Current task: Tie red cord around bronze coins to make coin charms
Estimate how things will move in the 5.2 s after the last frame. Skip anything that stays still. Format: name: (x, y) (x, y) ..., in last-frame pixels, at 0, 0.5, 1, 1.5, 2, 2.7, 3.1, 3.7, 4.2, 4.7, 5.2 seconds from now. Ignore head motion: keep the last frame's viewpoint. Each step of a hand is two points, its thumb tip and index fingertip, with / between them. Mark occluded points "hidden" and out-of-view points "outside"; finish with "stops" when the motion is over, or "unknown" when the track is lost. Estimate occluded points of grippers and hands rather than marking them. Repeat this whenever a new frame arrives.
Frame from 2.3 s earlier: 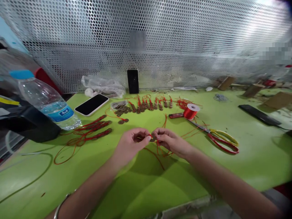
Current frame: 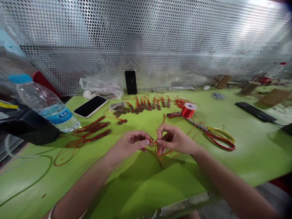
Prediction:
long red cord: (156, 147) (156, 143) (156, 135) (161, 128) (151, 139) (154, 146) (152, 144) (152, 140) stops
bronze coin: (152, 143) (151, 140) (148, 138) (145, 138) (145, 134) (151, 140) (151, 138) (153, 140) (154, 142) (156, 142) (155, 140)
left hand: (153, 143)/(151, 142) (153, 137)/(150, 138) (150, 135)/(148, 137) (147, 136)/(146, 138) (147, 133)/(144, 135) (151, 136)/(149, 139) (151, 136)/(149, 139) (151, 140)/(149, 138) (151, 140)/(151, 141) (153, 143)/(153, 143) (151, 142)/(154, 141)
right hand: (156, 143)/(160, 139) (156, 137)/(160, 134) (170, 121)/(169, 121) (188, 106)/(191, 107) (156, 139)/(156, 136) (155, 138)/(156, 142) (154, 139)/(156, 142) (154, 144)/(163, 140) (156, 144)/(163, 141) (160, 146)/(166, 145) (162, 144)/(162, 146)

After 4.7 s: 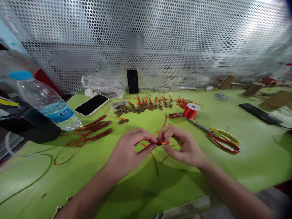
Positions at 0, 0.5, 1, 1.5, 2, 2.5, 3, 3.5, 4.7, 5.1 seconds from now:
long red cord: (156, 143) (155, 142) (156, 139) (156, 137) (157, 142) (155, 142) (164, 145) (160, 146) (156, 134) (153, 136)
bronze coin: (159, 143) (158, 141) (160, 142) (159, 141) (158, 139) (159, 140) (165, 147) (162, 146) (158, 138) (159, 135)
left hand: (156, 144)/(156, 144) (153, 143)/(157, 142) (153, 144)/(158, 146) (153, 142)/(158, 145) (153, 142)/(156, 143) (154, 144)/(157, 144) (159, 150)/(162, 154) (157, 149)/(159, 154) (154, 145)/(156, 147) (152, 140)/(152, 136)
right hand: (163, 147)/(169, 147) (165, 145)/(166, 147) (162, 140)/(166, 141) (160, 140)/(164, 135) (161, 139)/(165, 139) (162, 137)/(164, 136) (158, 146)/(163, 138) (159, 143)/(160, 139) (158, 136)/(158, 135) (159, 135)/(159, 132)

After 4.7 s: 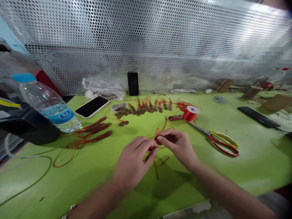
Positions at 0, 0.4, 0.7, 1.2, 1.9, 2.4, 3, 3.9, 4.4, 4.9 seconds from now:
long red cord: (156, 136) (153, 139) (151, 138) (155, 139) (150, 128) (118, 131) (128, 134) (142, 138) (142, 138) (143, 142)
bronze coin: (158, 141) (159, 138) (160, 137) (161, 138) (171, 122) hidden hidden hidden hidden hidden
left hand: (155, 148)/(156, 150) (153, 142)/(152, 139) (149, 138)/(150, 139) (153, 140)/(152, 143) (140, 130)/(140, 134) (122, 117)/(118, 120) (130, 122)/(128, 127) (138, 134)/(142, 135) (135, 137)/(139, 135) (136, 139)/(140, 140)
right hand: (158, 139)/(159, 137) (159, 137)/(159, 135) (159, 136)/(159, 135) (160, 134)/(159, 132) (172, 118)/(171, 118) (167, 124)/(167, 123) (132, 132)/(131, 129) (147, 133)/(142, 134) (146, 136)/(143, 139) (148, 139)/(144, 140)

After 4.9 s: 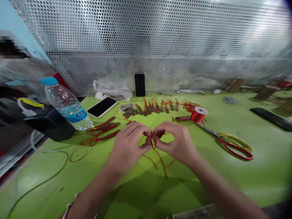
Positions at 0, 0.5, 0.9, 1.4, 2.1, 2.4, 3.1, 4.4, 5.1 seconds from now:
long red cord: (152, 140) (154, 140) (153, 140) (155, 140) (152, 136) (153, 135) (151, 111) (151, 133) (134, 141)
left hand: (146, 137)/(150, 138) (149, 140)/(153, 138) (150, 139)/(152, 141) (150, 138)/(152, 141) (150, 134)/(152, 135) (151, 134)/(154, 136) (110, 112)/(108, 112) (132, 117)/(137, 121) (86, 107)/(86, 113)
right hand: (158, 138)/(154, 138) (159, 139)/(158, 140) (157, 142)/(156, 143) (156, 138)/(156, 139) (158, 136)/(156, 138) (158, 137)/(157, 139) (188, 104)/(193, 109) (197, 128)/(202, 124) unknown

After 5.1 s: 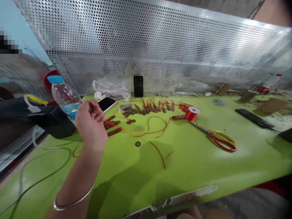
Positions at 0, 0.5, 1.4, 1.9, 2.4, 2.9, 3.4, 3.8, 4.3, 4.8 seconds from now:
long red cord: (137, 134) (128, 134) (129, 133) (125, 134) (120, 136) (142, 121) (149, 125) (150, 125) (146, 122) (147, 124)
bronze coin: (138, 144) (138, 144) (138, 144) (138, 144) (137, 144) (147, 133) (154, 125) (153, 125) (152, 124) (151, 124)
short red cord piece: hidden hidden (180, 106) (172, 124) (180, 127) stops
left hand: (94, 103)/(96, 107) (85, 102)/(92, 111) (65, 106)/(65, 109) unknown

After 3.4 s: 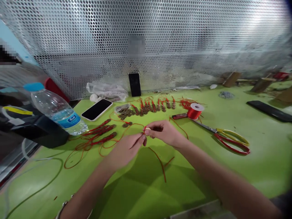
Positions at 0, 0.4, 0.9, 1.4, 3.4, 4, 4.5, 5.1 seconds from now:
long red cord: (144, 130) (144, 130) (140, 127) (141, 129) (195, 137) (163, 150) (163, 146) (163, 148)
bronze coin: (147, 131) (147, 132) (147, 129) (144, 130) (144, 147) (145, 147) (149, 139) (150, 138)
left hand: (145, 137)/(143, 148) (145, 136)/(143, 149) (140, 131)/(140, 139) (143, 136)/(139, 147) (148, 142)/(145, 151) (148, 141)/(149, 149) (145, 136)/(144, 140) (146, 136)/(145, 138)
right hand: (144, 133)/(144, 134) (144, 133)/(144, 136) (147, 129)/(142, 127) (146, 131)/(141, 127) (277, 131)/(276, 129) (146, 146)/(141, 139) (152, 140)/(152, 137) (152, 140)/(153, 138)

